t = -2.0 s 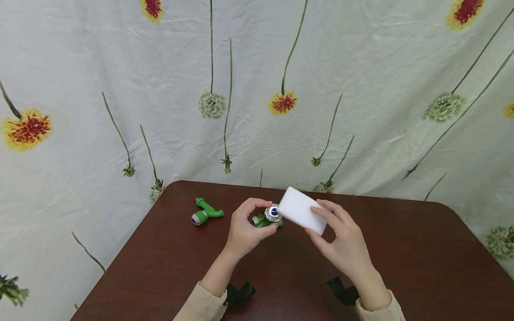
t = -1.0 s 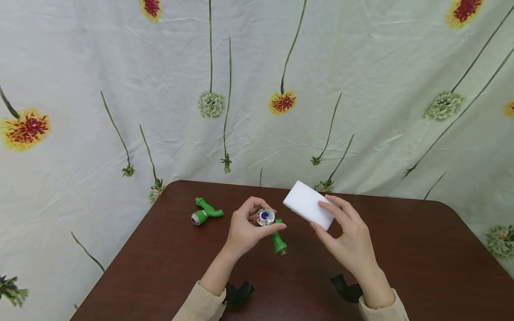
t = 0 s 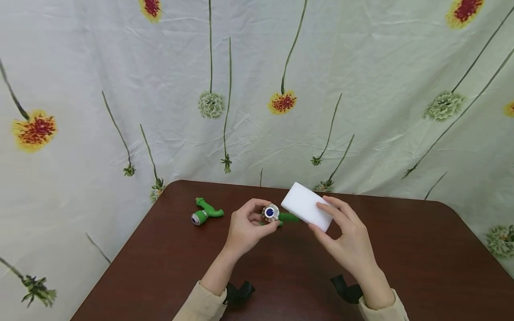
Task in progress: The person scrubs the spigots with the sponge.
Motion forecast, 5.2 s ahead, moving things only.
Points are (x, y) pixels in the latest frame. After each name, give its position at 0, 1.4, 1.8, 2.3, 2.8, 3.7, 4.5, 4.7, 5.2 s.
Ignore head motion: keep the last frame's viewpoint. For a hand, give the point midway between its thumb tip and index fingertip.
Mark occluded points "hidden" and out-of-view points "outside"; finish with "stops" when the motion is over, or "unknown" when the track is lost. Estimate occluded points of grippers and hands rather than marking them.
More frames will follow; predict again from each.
white sponge: (307, 207) (310, 196) (317, 197) (319, 199) stops
green spigot with chrome cap: (279, 216) (261, 186) (253, 194) (246, 207) (241, 214) (237, 220) (238, 219) (233, 217) (233, 217)
left hand: (265, 215) (257, 203) (244, 197) (231, 199) (227, 205) (222, 210) (220, 213) (221, 209) (246, 216)
right hand: (303, 216) (304, 205) (312, 206) (315, 208) stops

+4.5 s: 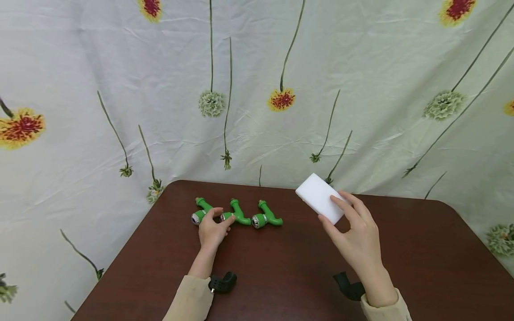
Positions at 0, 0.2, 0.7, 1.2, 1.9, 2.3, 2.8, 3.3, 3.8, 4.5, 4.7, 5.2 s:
white sponge: (321, 199) (321, 199) (321, 198) (320, 199) (320, 199) (319, 200) (310, 204) (295, 213) (327, 197) (312, 201) (329, 195) (311, 202)
green spigot with chrome cap: (267, 217) (267, 217) (267, 217) (267, 217) (265, 217) (268, 209) (280, 204) (292, 191) (287, 204) (291, 209) (294, 207) (299, 216)
left hand: (219, 212) (220, 207) (246, 215) (250, 219) (246, 216) (246, 209) (256, 205) (264, 210) (260, 206) (267, 210) (267, 209) (274, 216)

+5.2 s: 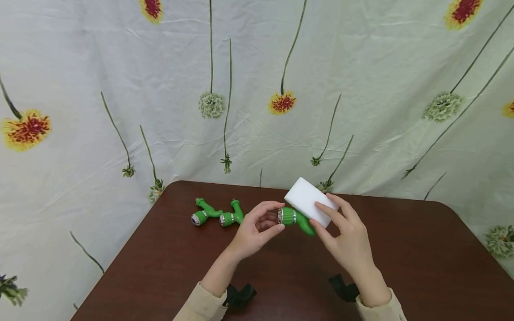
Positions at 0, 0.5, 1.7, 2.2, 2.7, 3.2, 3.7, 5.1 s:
white sponge: (310, 202) (312, 200) (313, 205) (312, 204) (326, 200) (322, 202) (319, 205) (329, 194)
green spigot with chrome cap: (296, 217) (296, 216) (288, 208) (287, 208) (291, 207) (289, 205) (287, 209) (289, 218)
left hand: (273, 216) (272, 215) (265, 208) (264, 208) (264, 207) (262, 206) (263, 219) (274, 225)
right hand: (303, 212) (307, 212) (306, 215) (308, 216) (320, 210) (318, 213) (315, 215) (320, 206)

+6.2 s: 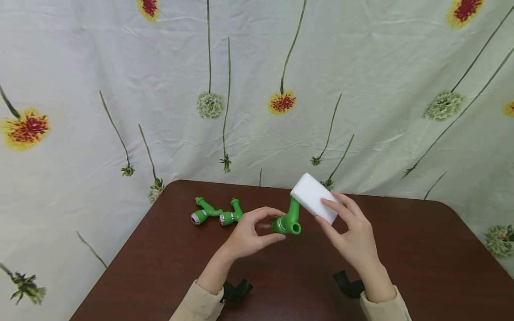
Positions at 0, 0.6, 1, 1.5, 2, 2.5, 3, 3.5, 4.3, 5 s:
white sponge: (315, 198) (322, 197) (311, 205) (313, 206) (312, 207) (318, 200) (309, 202) (308, 204) (301, 211) (304, 207)
green spigot with chrome cap: (289, 221) (290, 220) (289, 220) (286, 214) (283, 208) (279, 206) (278, 208) (280, 211) (277, 216) (274, 216)
left hand: (274, 226) (273, 226) (272, 222) (267, 214) (265, 209) (262, 212) (262, 214) (267, 217) (265, 214) (266, 213)
right hand: (309, 212) (316, 209) (309, 215) (310, 216) (307, 217) (311, 212) (300, 215) (299, 216) stops

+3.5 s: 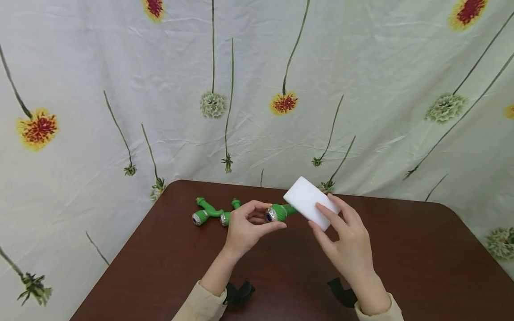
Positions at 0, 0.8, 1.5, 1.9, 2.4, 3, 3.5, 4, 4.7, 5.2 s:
green spigot with chrome cap: (282, 211) (279, 216) (276, 216) (273, 213) (273, 213) (270, 215) (271, 215) (271, 216) (273, 211) (275, 213)

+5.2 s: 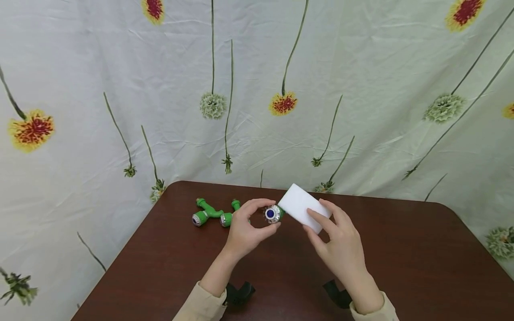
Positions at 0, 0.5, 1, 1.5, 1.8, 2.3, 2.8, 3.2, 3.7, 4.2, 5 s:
white sponge: (304, 208) (313, 202) (314, 201) (321, 199) (322, 198) (321, 198) (318, 200) (307, 210) (314, 203) (318, 201) (304, 206)
green spigot with chrome cap: (275, 213) (280, 214) (281, 218) (286, 217) (288, 219) (289, 220) (286, 223) (282, 215) (284, 214) (282, 211) (288, 217)
right hand: (297, 219) (304, 215) (305, 214) (313, 211) (315, 210) (313, 210) (312, 212) (304, 219) (309, 214) (310, 212) (298, 217)

